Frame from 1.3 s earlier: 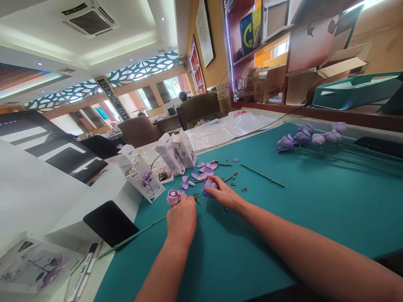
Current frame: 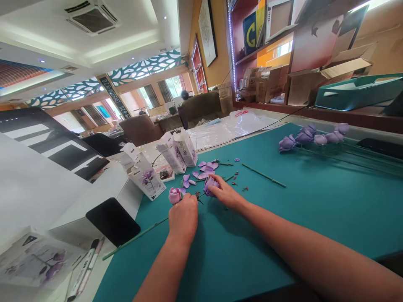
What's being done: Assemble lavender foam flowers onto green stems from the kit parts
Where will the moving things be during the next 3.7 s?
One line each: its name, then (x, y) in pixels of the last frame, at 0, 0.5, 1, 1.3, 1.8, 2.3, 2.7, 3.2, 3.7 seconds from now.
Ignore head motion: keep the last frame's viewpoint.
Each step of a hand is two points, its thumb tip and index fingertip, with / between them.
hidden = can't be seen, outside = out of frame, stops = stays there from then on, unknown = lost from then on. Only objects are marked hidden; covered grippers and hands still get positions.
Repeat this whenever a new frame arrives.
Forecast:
lavender rose with bud on green stem: (195, 196) (196, 197) (193, 183) (197, 158) (208, 145) (206, 153) (201, 157) (214, 153) (211, 162)
left hand: (187, 206)/(194, 207) (188, 206)/(194, 207) (190, 188)/(193, 190) (196, 163)/(199, 170) (214, 144)/(213, 144) (183, 169)/(183, 170) (209, 174)/(211, 170) (223, 177)/(220, 167) (221, 171)/(215, 160)
right hand: (209, 186)/(208, 175) (209, 187)/(209, 175) (221, 163)/(217, 160) (203, 193)/(197, 188) (199, 196)/(197, 200) (205, 192)/(195, 196) (213, 201)/(210, 212) (228, 197)/(230, 201) (240, 203)/(243, 209)

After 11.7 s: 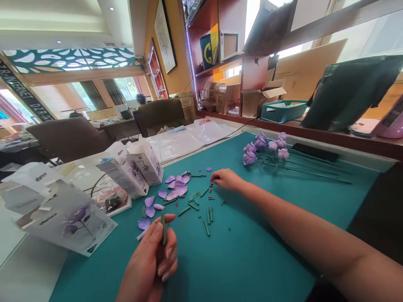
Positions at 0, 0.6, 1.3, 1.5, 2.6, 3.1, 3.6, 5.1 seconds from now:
long green stem: (164, 235) (167, 240) (175, 269) (149, 250) (140, 226) (153, 235) (131, 285) (150, 261)
pile of lavender petals: (171, 191) (171, 191) (171, 191) (171, 191) (175, 201) (189, 216) (185, 209) (185, 209)
small round purple disc: (208, 169) (208, 169) (208, 169) (208, 170) hidden hidden (198, 196) (198, 196)
left hand: (165, 220)/(174, 218) (177, 234)/(179, 228) (198, 252)/(200, 265) (165, 231)/(168, 235) (161, 202)/(165, 196) (170, 208)/(173, 210) (165, 260)/(158, 275) (179, 232)/(182, 232)
right hand: (216, 182)/(211, 184) (214, 188)/(212, 188) (201, 205)/(199, 207) (209, 176)/(207, 178) (170, 187)/(170, 187) (178, 200)/(178, 200) (204, 181)/(206, 183) (190, 219)/(190, 217)

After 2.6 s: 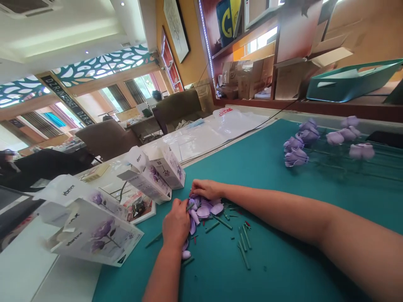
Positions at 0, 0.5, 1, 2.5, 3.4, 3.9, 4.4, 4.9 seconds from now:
long green stem: (167, 229) (180, 243) outside (180, 284) (181, 289) (182, 292) (184, 296) (191, 299)
pile of lavender petals: (201, 211) (222, 241) (220, 243) stops
left hand: (186, 210)/(189, 202) (197, 222)/(200, 222) (197, 296)/outside (214, 275)/(216, 269) (217, 282)/(219, 261) (220, 284)/(223, 271) (218, 280)/(219, 268) (209, 278)/(213, 262)
right hand: (194, 194)/(194, 193) (204, 211)/(205, 211) (236, 190)/(238, 192) (230, 265)/(229, 259) (226, 266)/(228, 270) (226, 265)/(227, 269) (224, 258)/(226, 273) (240, 212)/(239, 219)

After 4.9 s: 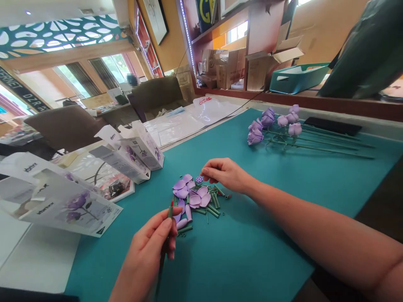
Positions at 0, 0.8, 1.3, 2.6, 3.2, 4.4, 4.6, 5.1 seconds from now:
long green stem: (165, 247) (178, 256) (172, 250) (179, 244) (176, 245) (165, 244) stops
left hand: (173, 215)/(180, 210) (177, 214)/(177, 198) (173, 213)/(171, 194) (190, 220)/(193, 206) (187, 219)/(189, 207) stops
right hand: (201, 173)/(201, 179) (208, 177)/(201, 178) (215, 191)/(211, 193) (209, 203)/(207, 201) (206, 209)/(205, 208) (188, 199)/(191, 198) stops

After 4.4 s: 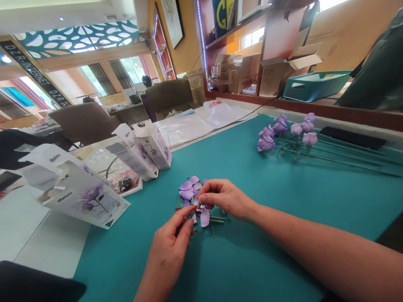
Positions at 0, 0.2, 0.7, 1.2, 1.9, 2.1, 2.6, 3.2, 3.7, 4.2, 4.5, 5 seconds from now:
long green stem: (171, 243) (171, 243) (169, 244) (165, 249) (161, 251) (161, 247) (164, 249) (143, 254) (158, 243) stops
left hand: (193, 219)/(195, 208) (193, 218)/(195, 207) (192, 218)/(196, 208) (191, 219)/(196, 218) (189, 220)/(194, 219) (187, 218)/(191, 215) (191, 221)/(196, 217) (176, 219)/(179, 216) (185, 226)/(196, 215) (186, 224)/(192, 223) (185, 222)/(194, 218) (186, 223)/(194, 214)
right hand: (197, 200)/(200, 200) (196, 200)/(200, 200) (197, 201)/(199, 201) (197, 206)/(198, 206) (192, 211)/(195, 210) (192, 203)/(193, 203) (193, 210)/(200, 209) (208, 196)/(199, 197) (209, 209)/(198, 211) (223, 180)/(215, 184) (221, 185)/(211, 190) (212, 199)/(207, 201)

